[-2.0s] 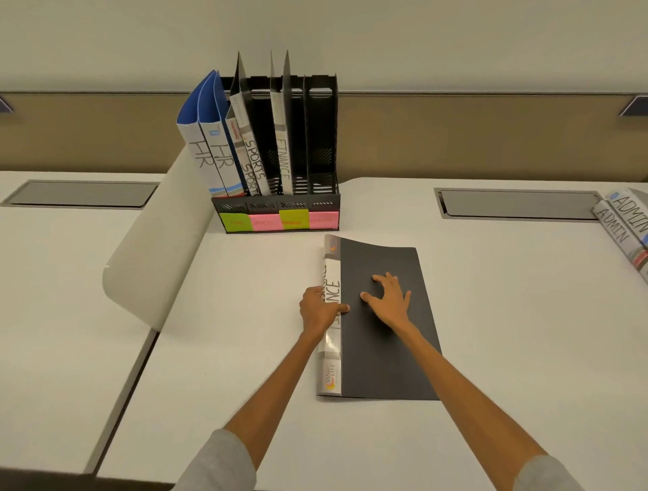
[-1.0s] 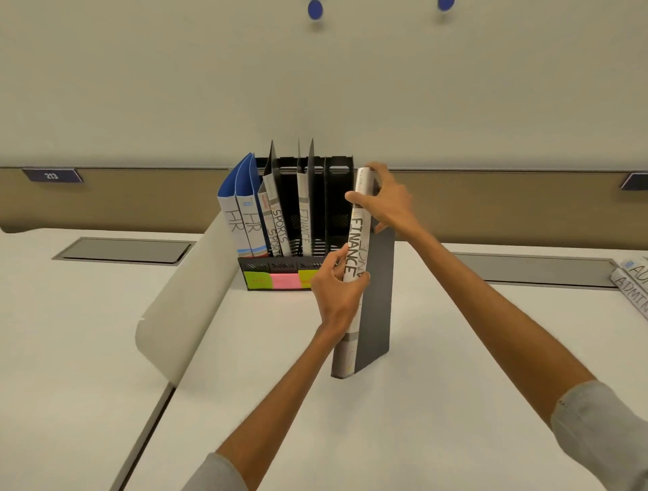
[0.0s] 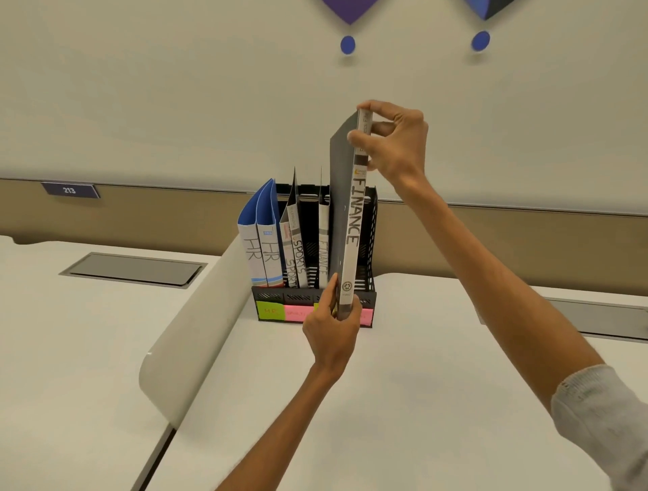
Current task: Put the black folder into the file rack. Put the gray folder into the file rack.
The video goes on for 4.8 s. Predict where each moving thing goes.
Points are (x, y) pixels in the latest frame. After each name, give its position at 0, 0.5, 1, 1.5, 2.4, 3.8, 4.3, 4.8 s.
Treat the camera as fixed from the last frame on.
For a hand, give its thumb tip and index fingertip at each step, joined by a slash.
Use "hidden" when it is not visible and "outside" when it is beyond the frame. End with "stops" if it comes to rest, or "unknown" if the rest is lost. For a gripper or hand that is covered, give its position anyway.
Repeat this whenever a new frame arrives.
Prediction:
black FINANCE folder: (348, 211) (345, 208) (341, 210) (332, 221) (328, 240) stops
left hand: (357, 298)/(335, 274) (347, 288)/(329, 270) (332, 281)/(319, 278) (329, 282)/(318, 280) (336, 305)/(323, 282) (643, 436)/(624, 418) outside outside
right hand: (354, 137)/(359, 110) (347, 152)/(355, 133) (341, 161)/(354, 145) (325, 181)/(334, 165) (350, 247)/(359, 229) outside outside outside

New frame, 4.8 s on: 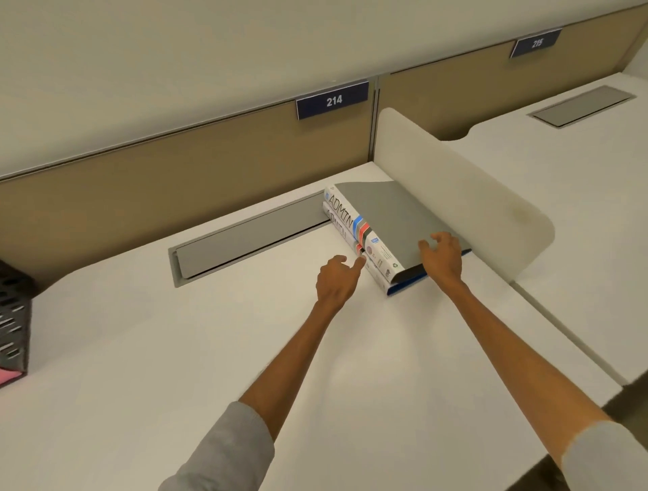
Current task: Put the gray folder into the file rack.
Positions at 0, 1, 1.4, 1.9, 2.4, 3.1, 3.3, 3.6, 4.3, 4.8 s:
gray ADMIN folder: (393, 223) (380, 224) (350, 191) (238, 201) (88, 285) outside outside outside outside outside
left hand: (364, 254)/(345, 259) (378, 255)/(360, 259) (347, 249)/(323, 242) (254, 274)/(226, 270) (104, 377)/(67, 383) outside outside outside outside outside
right hand: (421, 242)/(431, 238) (420, 251)/(431, 251) (357, 214)/(364, 203) (236, 187)/(233, 128) (16, 172)/(13, 166) outside outside outside outside outside

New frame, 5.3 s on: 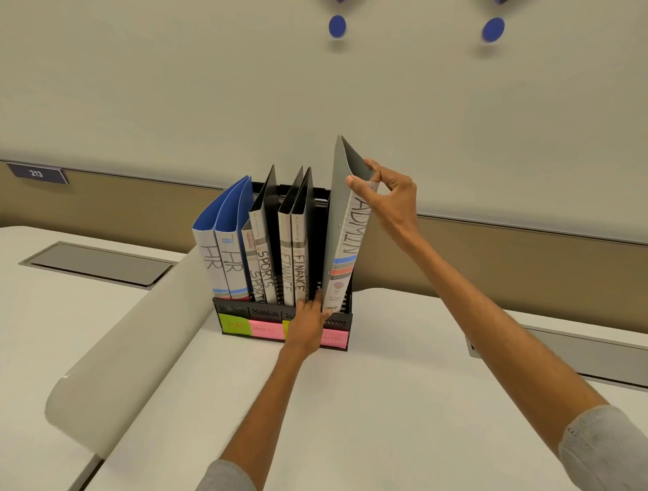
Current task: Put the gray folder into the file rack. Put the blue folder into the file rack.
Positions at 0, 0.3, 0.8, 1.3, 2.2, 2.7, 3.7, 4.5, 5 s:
gray ADMIN folder: (347, 231) (346, 229) (347, 229) (347, 229) (339, 244) (338, 245) (338, 262) stops
left hand: (326, 317)/(321, 289) (326, 306)/(314, 290) (330, 308)/(322, 304) (330, 308)/(319, 291) (342, 306)/(313, 296) (339, 306)/(315, 297) (338, 322)/(317, 302) (385, 380)/(371, 351) (505, 431)/(489, 401)
right hand: (350, 180)/(365, 197) (355, 183)/(368, 202) (354, 181)/(370, 201) (353, 187)/(365, 206) (327, 213)/(335, 198) (328, 215)/(348, 183) (325, 243)/(329, 220) (427, 347)/(425, 335) (583, 417)/(582, 405)

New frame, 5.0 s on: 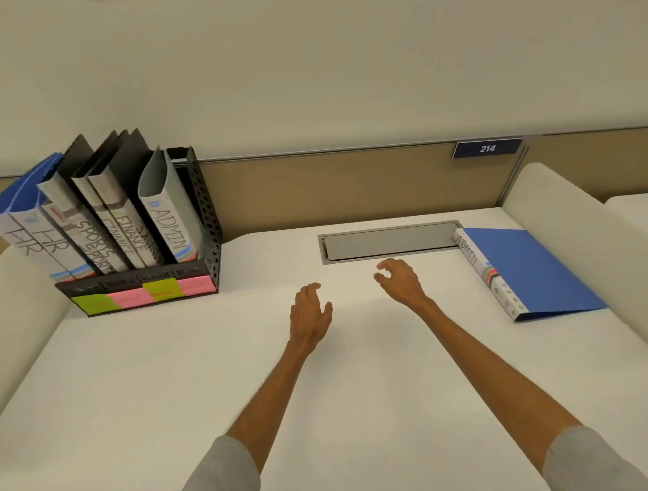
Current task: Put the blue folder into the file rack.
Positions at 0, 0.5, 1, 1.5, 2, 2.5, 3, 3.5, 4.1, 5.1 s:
blue ADMIN folder: (526, 271) (538, 267) (531, 269) (531, 270) (489, 257) (376, 228) (242, 209) (148, 191) (164, 177) (175, 180)
left hand: (327, 303)/(318, 288) (449, 295)/(440, 287) (510, 286)/(487, 293) (525, 297)/(502, 290) (488, 289)/(471, 281) (370, 287)/(353, 267) (261, 285)/(235, 269) (191, 268)/(162, 260) (207, 244)/(178, 237) (205, 248)/(165, 248)
right hand: (376, 276)/(379, 269) (503, 280)/(505, 278) (542, 296)/(547, 290) (544, 301)/(542, 293) (502, 287)/(498, 286) (371, 241)/(380, 230) (228, 145)/(243, 99) (104, 122)/(118, 115) (121, 118)/(149, 130) (148, 124)/(159, 134)

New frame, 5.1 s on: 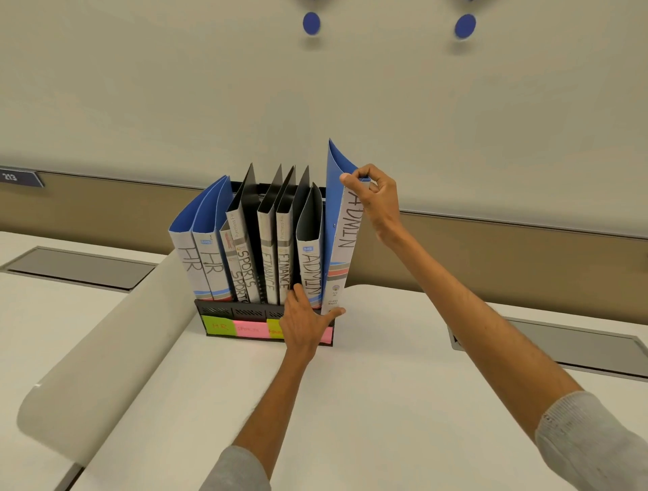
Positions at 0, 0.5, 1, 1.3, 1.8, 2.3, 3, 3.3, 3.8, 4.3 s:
blue ADMIN folder: (342, 231) (342, 228) (342, 228) (342, 227) (344, 224) (344, 226) (342, 225) (339, 224) (332, 230) (327, 233)
left hand: (345, 306)/(301, 292) (338, 306)/(298, 294) (340, 305)/(296, 288) (340, 305)/(299, 290) (339, 299)/(295, 288) (332, 303)/(296, 287) (338, 301)/(297, 290) (335, 299)/(295, 288) (328, 300)/(298, 292) (326, 300)/(293, 279)
right hand: (345, 175)/(351, 186) (343, 173)/(355, 187) (343, 173)/(354, 186) (344, 174)/(357, 187) (352, 173)/(364, 188) (350, 179)/(361, 192) (347, 178)/(358, 189) (348, 182)/(361, 194) (328, 185)/(327, 173) (314, 178)/(308, 174)

